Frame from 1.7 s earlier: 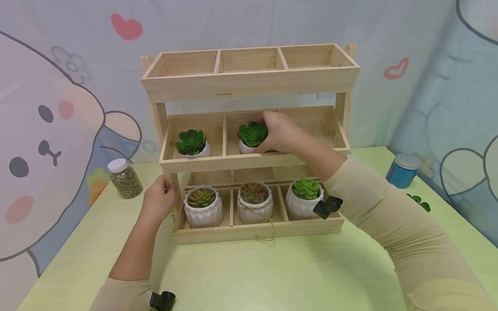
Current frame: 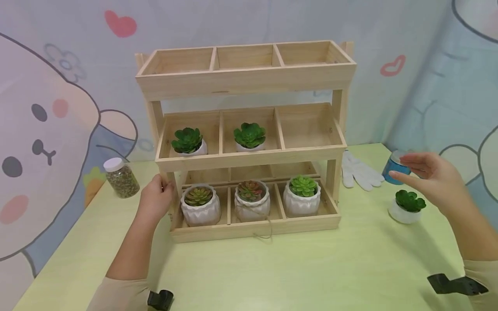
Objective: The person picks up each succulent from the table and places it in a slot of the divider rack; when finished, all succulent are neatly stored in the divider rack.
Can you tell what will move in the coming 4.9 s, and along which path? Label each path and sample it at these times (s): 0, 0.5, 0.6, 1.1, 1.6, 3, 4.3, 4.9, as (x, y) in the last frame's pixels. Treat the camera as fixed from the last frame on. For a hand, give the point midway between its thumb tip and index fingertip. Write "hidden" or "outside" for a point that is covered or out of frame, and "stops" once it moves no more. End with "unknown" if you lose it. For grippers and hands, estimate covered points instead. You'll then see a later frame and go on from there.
green succulent in smooth white pot: (407, 206) (407, 206) (407, 206) (408, 207) (405, 203) (329, 126) (306, 131) (306, 132)
right hand: (385, 167) (397, 193) (396, 197) (394, 206) (391, 202) (320, 133) (299, 135) (300, 133)

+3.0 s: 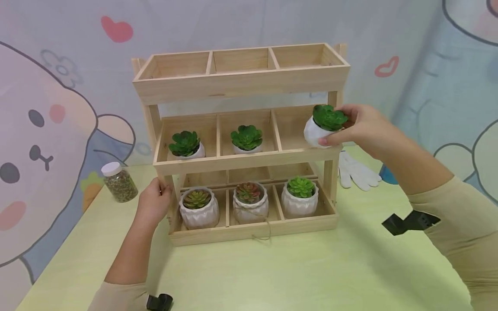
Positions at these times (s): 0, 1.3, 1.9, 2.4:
green succulent in smooth white pot: (324, 127) (302, 133) stops
right hand: (316, 134) (296, 137) stops

